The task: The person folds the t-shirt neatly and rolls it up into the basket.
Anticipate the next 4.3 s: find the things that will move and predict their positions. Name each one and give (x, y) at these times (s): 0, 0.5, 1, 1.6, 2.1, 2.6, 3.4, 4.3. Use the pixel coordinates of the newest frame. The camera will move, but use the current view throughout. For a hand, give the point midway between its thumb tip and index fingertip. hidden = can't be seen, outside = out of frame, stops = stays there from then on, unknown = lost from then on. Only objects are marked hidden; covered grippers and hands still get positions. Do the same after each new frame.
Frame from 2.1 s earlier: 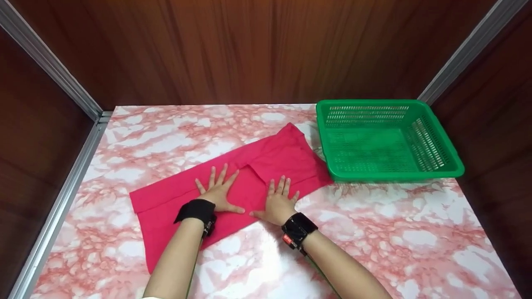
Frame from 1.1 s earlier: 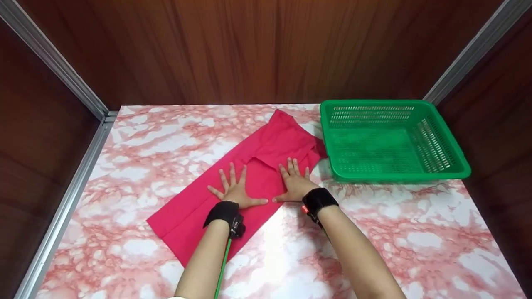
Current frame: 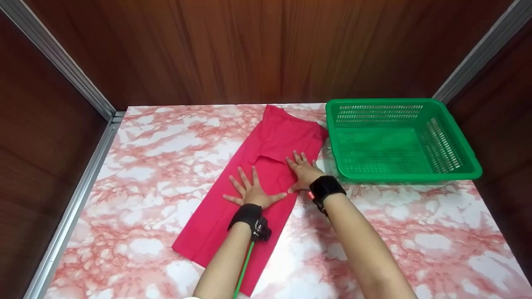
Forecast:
red t-shirt: (258, 184) (263, 187) (264, 185) (273, 182) (277, 181) stops
left hand: (273, 177) (259, 177) (260, 178) (269, 175) (273, 174) unknown
right hand: (291, 172) (274, 185) (275, 190) (287, 182) (292, 179) (293, 178) (306, 228) (313, 250)

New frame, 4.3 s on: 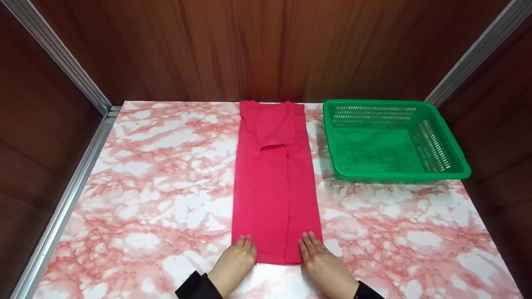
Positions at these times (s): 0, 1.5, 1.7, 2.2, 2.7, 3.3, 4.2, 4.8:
red t-shirt: (275, 180) (276, 174) (276, 172) (276, 168) (276, 169) (276, 169) (275, 167) (279, 181)
left hand: (255, 245) (254, 220) (254, 203) (255, 185) (255, 186) (261, 215) (255, 208) (256, 226)
right hand: (308, 246) (316, 223) (312, 203) (305, 187) (301, 188) (303, 215) (306, 206) (312, 227)

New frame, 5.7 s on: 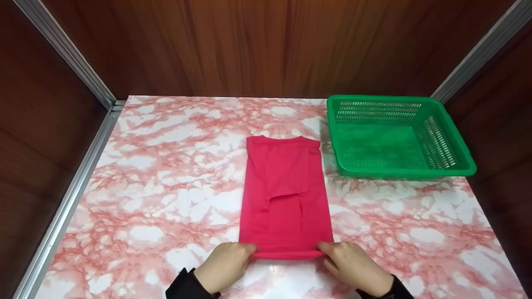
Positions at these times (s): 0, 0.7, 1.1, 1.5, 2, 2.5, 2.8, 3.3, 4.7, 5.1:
red t-shirt: (286, 199) (286, 191) (286, 188) (285, 186) (285, 186) (285, 185) (284, 186) (285, 185) (285, 193) (285, 206)
left hand: (254, 255) (258, 218) (259, 191) (258, 178) (256, 182) (259, 190) (273, 213) (271, 212) (267, 217) (267, 233)
right hand: (327, 254) (331, 219) (326, 192) (321, 182) (318, 184) (315, 192) (306, 210) (308, 210) (316, 216) (318, 232)

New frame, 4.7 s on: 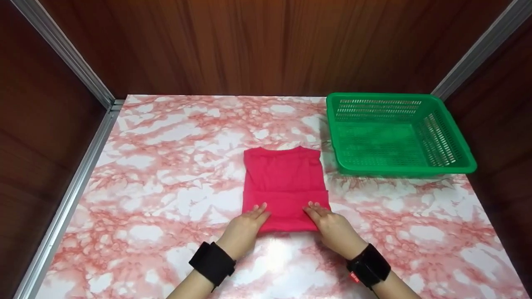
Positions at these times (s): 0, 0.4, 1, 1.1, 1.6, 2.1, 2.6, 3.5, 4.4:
red t-shirt: (284, 191) (285, 205) (285, 227) (285, 228) (286, 215) (282, 203) (282, 202) (283, 203) (301, 198)
left hand: (267, 216) (267, 232) (260, 259) (258, 259) (260, 210) (254, 177) (249, 178) (253, 186) (271, 179)
right hand: (315, 214) (318, 230) (327, 258) (331, 259) (329, 207) (320, 180) (323, 179) (320, 189) (342, 180)

